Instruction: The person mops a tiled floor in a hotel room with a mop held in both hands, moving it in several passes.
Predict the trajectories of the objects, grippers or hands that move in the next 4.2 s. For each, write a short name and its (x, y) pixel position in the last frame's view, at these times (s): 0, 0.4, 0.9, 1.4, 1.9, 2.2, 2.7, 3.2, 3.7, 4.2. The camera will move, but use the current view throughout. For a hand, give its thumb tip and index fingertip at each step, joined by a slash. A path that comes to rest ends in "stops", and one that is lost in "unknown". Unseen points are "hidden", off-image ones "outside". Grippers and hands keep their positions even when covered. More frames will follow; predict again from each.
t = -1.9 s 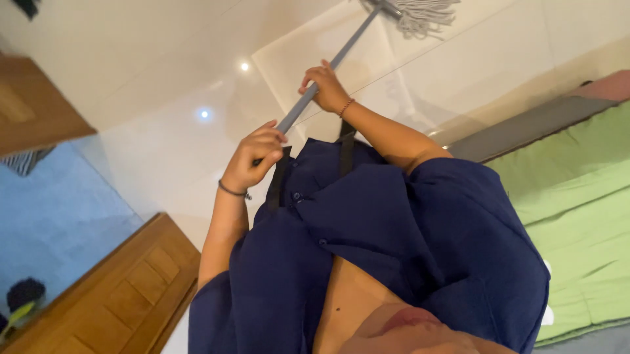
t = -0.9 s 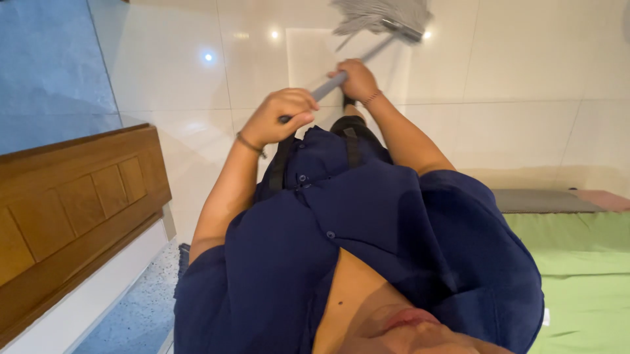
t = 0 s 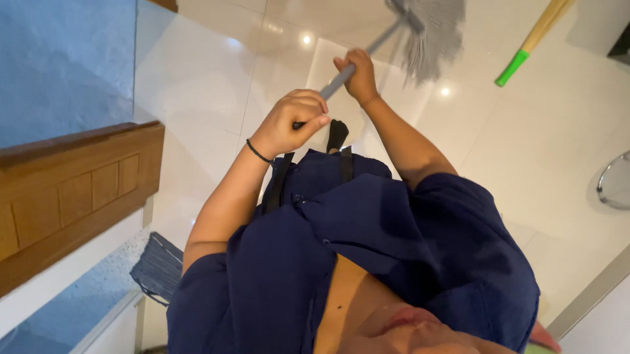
grey string mop: (374, 46) outside (357, 7) outside outside outside outside outside outside (385, 34)
left hand: (330, 125)/(307, 131) (304, 80)/(287, 86) (305, 73)/(288, 76) (237, 22)/(223, 34) outside outside outside outside outside (287, 17)/(268, 15)
right hand: (335, 60)/(348, 67) (292, 26)/(301, 24) (324, 43)/(335, 41) (277, 16)/(288, 17) (207, 24)/(229, 27) outside outside outside (217, 24)/(232, 23) (318, 58)/(327, 58)

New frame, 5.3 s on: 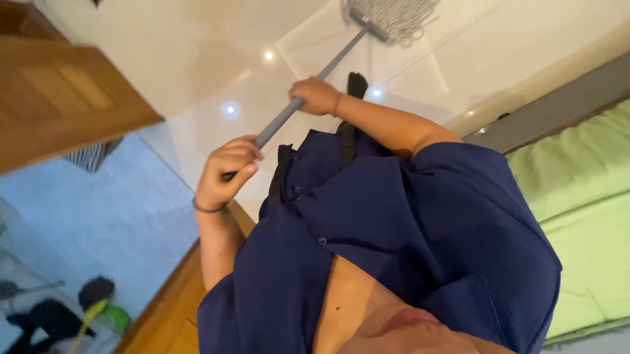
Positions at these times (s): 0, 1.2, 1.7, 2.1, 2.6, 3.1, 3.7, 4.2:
grey string mop: (332, 65) outside outside outside outside outside (613, 7) outside
left hand: (257, 165)/(243, 175) (483, 82)/(459, 79) outside outside outside (442, 105)/(468, 110) (508, 75)/(515, 72) (521, 57)/(527, 58)
right hand: (295, 107)/(295, 103) (424, 27)/(435, 31) outside outside outside (461, 47)/(479, 41) (522, 34)/(533, 33) (533, 24)/(542, 26)

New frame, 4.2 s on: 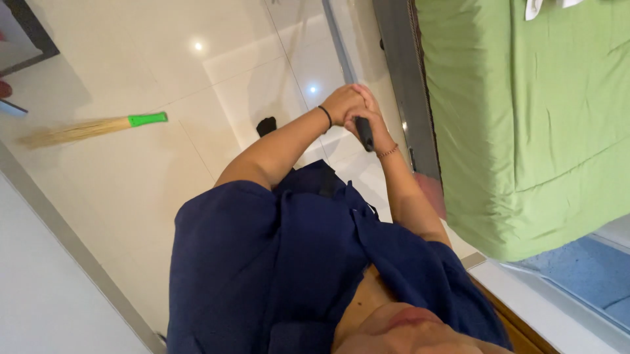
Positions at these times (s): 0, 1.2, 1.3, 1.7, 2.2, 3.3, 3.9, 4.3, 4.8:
grey string mop: (338, 41) (293, 3) (284, 2) outside outside (288, 34) (313, 83) (327, 161) (334, 81)
left hand: (362, 117)/(363, 110) (325, 66)/(310, 60) (310, 82)/(294, 77) (318, 81)/(298, 72) outside (331, 119)/(321, 128) (378, 169)/(365, 178) (431, 181)/(424, 202) (438, 135)/(433, 146)
right hand: (343, 124)/(347, 120) (328, 83)/(333, 37) (333, 84)/(335, 45) (284, 56)/(275, 31) outside (282, 83)/(285, 72) (303, 120)/(308, 110) (339, 187)/(333, 176) (335, 112)/(334, 101)

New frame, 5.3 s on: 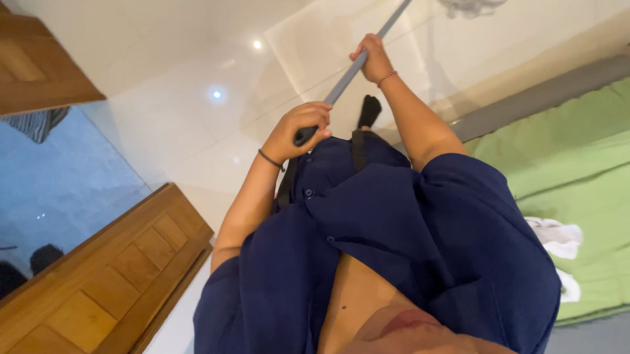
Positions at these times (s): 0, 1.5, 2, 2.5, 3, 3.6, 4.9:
grey string mop: (384, 30) outside outside (193, 84) (267, 67) (489, 46) (181, 121)
left hand: (329, 133)/(319, 131) outside (270, 53)/(260, 46) (152, 188)/(132, 186) (236, 186)/(220, 175) (400, 130)/(396, 117) (176, 228)/(155, 219)
right hand: (353, 55)/(360, 51) outside (309, 12)/outside (192, 134)/(189, 127) (250, 117)/(264, 110) (424, 63)/(435, 71) (191, 154)/(204, 143)

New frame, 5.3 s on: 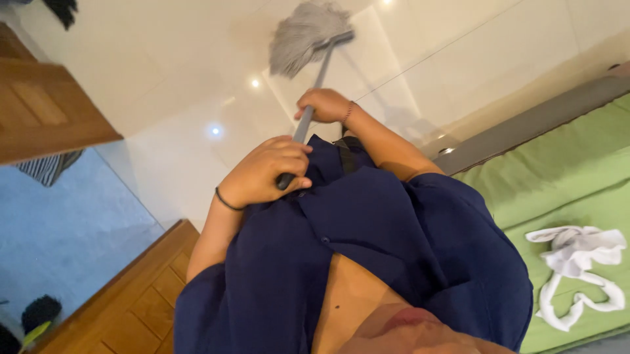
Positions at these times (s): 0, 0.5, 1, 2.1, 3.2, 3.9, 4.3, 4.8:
grey string mop: (319, 81) outside (332, 39) (295, 35) outside outside outside outside
left hand: (310, 187)/(298, 177) (388, 71)/(381, 61) (273, 135)/(267, 130) (281, 123)/(264, 113) outside outside outside outside
right hand: (295, 122)/(309, 117) (401, 30)/(407, 10) (298, 88)/(300, 69) (279, 96)/(285, 87) (430, 0)/(438, 5) outside outside outside

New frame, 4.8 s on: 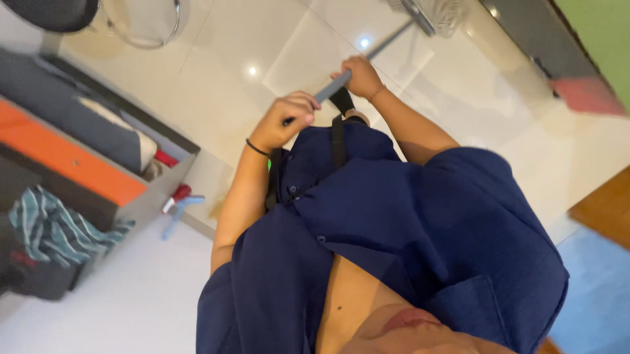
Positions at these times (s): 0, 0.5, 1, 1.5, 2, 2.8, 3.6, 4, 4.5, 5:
grey string mop: (375, 52) (406, 144) (378, 159) (495, 207) (512, 219) (364, 242) (494, 315) (489, 288) (412, 248) (370, 218)
left hand: (313, 119)/(303, 124) (342, 179)/(330, 180) (347, 262)/(333, 255) (450, 270)/(441, 264) (466, 249)/(457, 244) (331, 350)/(315, 343) (459, 350)/(456, 343) (450, 321)/(449, 312) (380, 335)/(372, 329) (348, 309)/(340, 298)
right hand: (331, 77)/(346, 78) (363, 130)/(373, 140) (316, 158)/(335, 157) (426, 186)/(437, 190) (461, 197)/(473, 193) (311, 228)/(321, 225) (447, 274)/(451, 280) (449, 249)/(454, 252) (367, 221)/(374, 220) (341, 203)/(346, 201)

